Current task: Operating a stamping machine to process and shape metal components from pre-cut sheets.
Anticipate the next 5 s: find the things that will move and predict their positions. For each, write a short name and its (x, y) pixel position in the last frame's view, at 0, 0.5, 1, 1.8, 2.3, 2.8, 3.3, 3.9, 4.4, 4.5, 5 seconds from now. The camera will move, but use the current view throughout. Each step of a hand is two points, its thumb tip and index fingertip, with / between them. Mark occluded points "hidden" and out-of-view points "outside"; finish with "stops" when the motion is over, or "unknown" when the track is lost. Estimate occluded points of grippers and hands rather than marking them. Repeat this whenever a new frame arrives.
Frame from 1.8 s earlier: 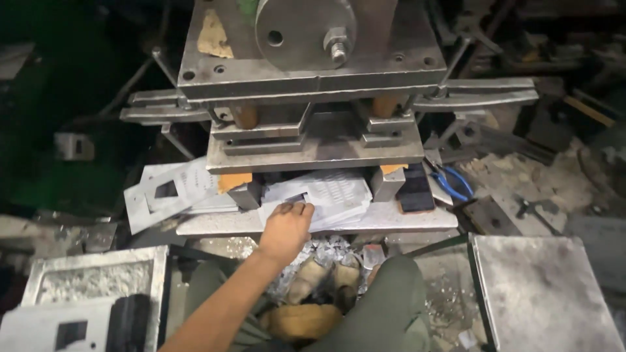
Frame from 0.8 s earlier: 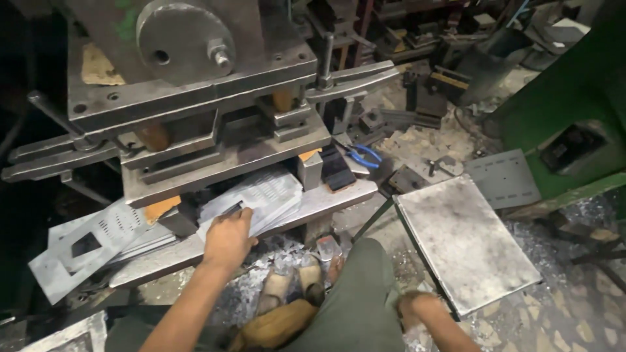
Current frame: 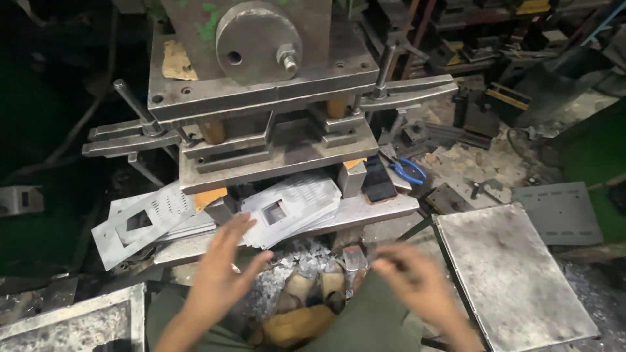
slotted metal plate: (143, 223) (143, 223) (143, 223) (143, 223) (143, 223) (143, 223) (145, 225) (196, 233) (289, 137) (295, 124) (291, 126)
right hand: (379, 267)/(377, 255) (507, 204)/(505, 158) (488, 145)/(491, 106) (555, 143)/(561, 78) unknown

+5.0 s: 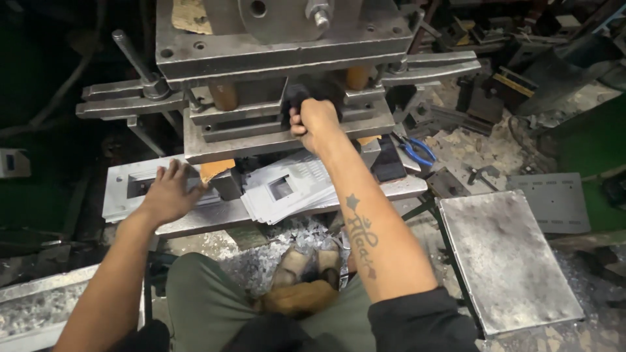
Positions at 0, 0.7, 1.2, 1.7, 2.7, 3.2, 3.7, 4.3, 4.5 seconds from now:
slotted metal plate: (303, 93) (302, 92) (303, 98) (300, 191) stops
slotted metal plate: (152, 184) (152, 184) (152, 184) (152, 184) (158, 201) (162, 200) (152, 235) (302, 171) (310, 145)
left hand: (209, 189)/(196, 171) (201, 212)/(188, 166) (188, 211)/(187, 169) (169, 217)/(157, 181) (146, 221)/(145, 201) (149, 220)/(146, 198) (148, 274)/(148, 234) (288, 202)/(290, 164) (274, 195)/(275, 163)
right hand: (306, 112)/(294, 107) (308, 114)/(300, 108) (306, 112)/(298, 105) (324, 209)/(320, 208) (307, 220)/(302, 231) (310, 229)/(306, 238) (266, 257)/(257, 248) (306, 176)/(302, 185) (313, 141)/(310, 149)

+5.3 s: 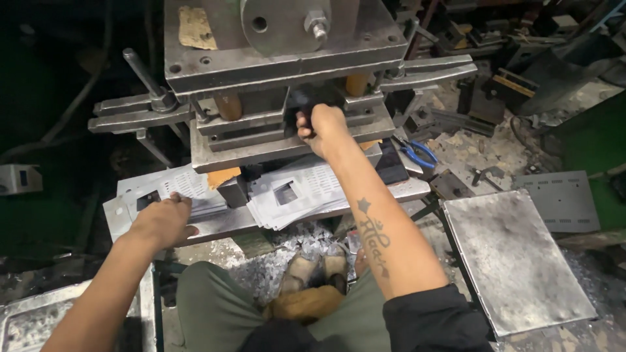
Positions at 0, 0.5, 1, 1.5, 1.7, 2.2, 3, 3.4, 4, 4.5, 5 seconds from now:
slotted metal plate: (303, 99) (304, 97) (305, 107) (306, 181) (300, 188) stops
slotted metal plate: (161, 198) (161, 198) (161, 198) (147, 204) (135, 217) (252, 203) (307, 104) stops
left hand: (190, 231)/(183, 205) (187, 229)/(184, 199) (176, 212)/(183, 195) (148, 229)/(162, 199) (113, 226)/(118, 194) (246, 234)/(258, 218) (193, 221)/(184, 187) (187, 212)/(183, 189) (190, 214)/(184, 190) (189, 217)/(183, 185) (185, 217)/(181, 187)
right hand: (313, 116)/(307, 109) (308, 117)/(298, 113) (309, 118)/(304, 112) (332, 196)/(329, 193) (331, 203)/(327, 208) (267, 224)/(265, 205) (304, 123)/(295, 125) (313, 114)/(308, 109) (311, 120)/(299, 114) stops

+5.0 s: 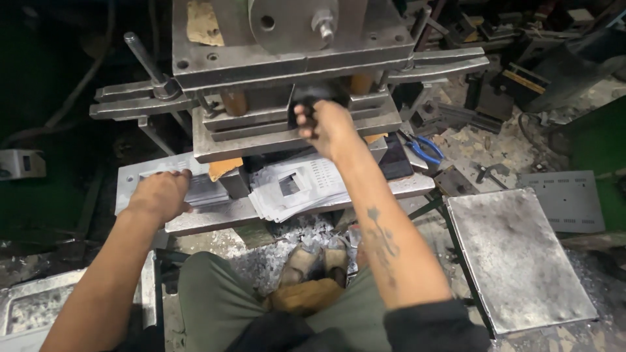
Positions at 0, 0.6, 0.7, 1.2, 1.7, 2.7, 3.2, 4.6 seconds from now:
slotted metal plate: (308, 95) (308, 179) (308, 182) (302, 180) (302, 180) (302, 180) (302, 180) hidden
slotted metal plate: (164, 180) (174, 181) (172, 180) (119, 181) (267, 172) (308, 87) (310, 85) (304, 185)
left hand: (186, 208)/(182, 177) (165, 207)/(168, 181) (163, 205)/(165, 183) (141, 224)/(111, 194) (259, 224)/(259, 179) (203, 226)/(181, 182) (202, 224)/(181, 182) (169, 213)/(170, 185)
right hand: (314, 107)/(306, 104) (332, 199)/(327, 202) (331, 201)/(326, 204) (305, 209)/(296, 218) (282, 199)/(275, 187) (304, 104)/(298, 106) (314, 110)/(305, 102) (331, 199)/(326, 202)

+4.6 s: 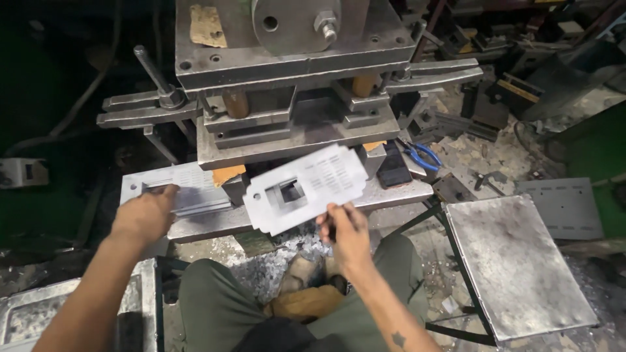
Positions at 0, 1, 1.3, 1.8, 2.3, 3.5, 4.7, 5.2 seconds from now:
slotted metal plate: (174, 189) (183, 168) (273, 185) (313, 100) (306, 98) (298, 134) (291, 195) (291, 195)
slotted metal plate: hidden hidden (172, 189) (172, 189) (172, 189) (172, 189) (132, 176) (307, 155)
left hand: (171, 218)/(173, 191) (203, 220)/(186, 195) (257, 229)/(255, 197) (187, 219)/(170, 196) (187, 225)/(168, 198) (168, 217)/(170, 202) (137, 230)/(126, 190) (259, 206)/(258, 174)
right hand: (332, 203)/(327, 206) (272, 226)/(265, 218) (300, 207)/(290, 201) (311, 127)/(306, 126) (319, 115)/(316, 108) (320, 135)/(319, 138) (322, 204)/(317, 214) (326, 159)/(327, 164)

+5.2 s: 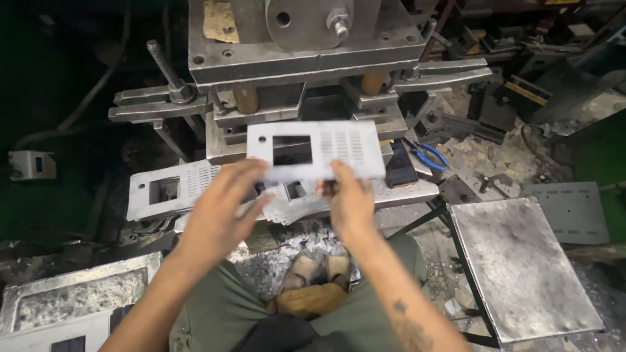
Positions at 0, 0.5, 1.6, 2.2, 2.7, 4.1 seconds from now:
slotted metal plate: (315, 151) (318, 103) (316, 102) (314, 161) (309, 184) (309, 184)
slotted metal plate: (176, 188) (176, 188) (176, 188) (176, 188) (177, 191) (312, 97)
left hand: (267, 199)/(267, 168) (204, 220)/(181, 187) (183, 216)/(180, 191) (176, 210)/(176, 193) (171, 223)/(169, 199) (207, 228)/(181, 189)
right hand: (334, 155)/(335, 161) (316, 118)/(308, 121) (322, 119)/(314, 110) (337, 176)/(334, 183) (335, 203)/(329, 217) (323, 126)/(320, 126)

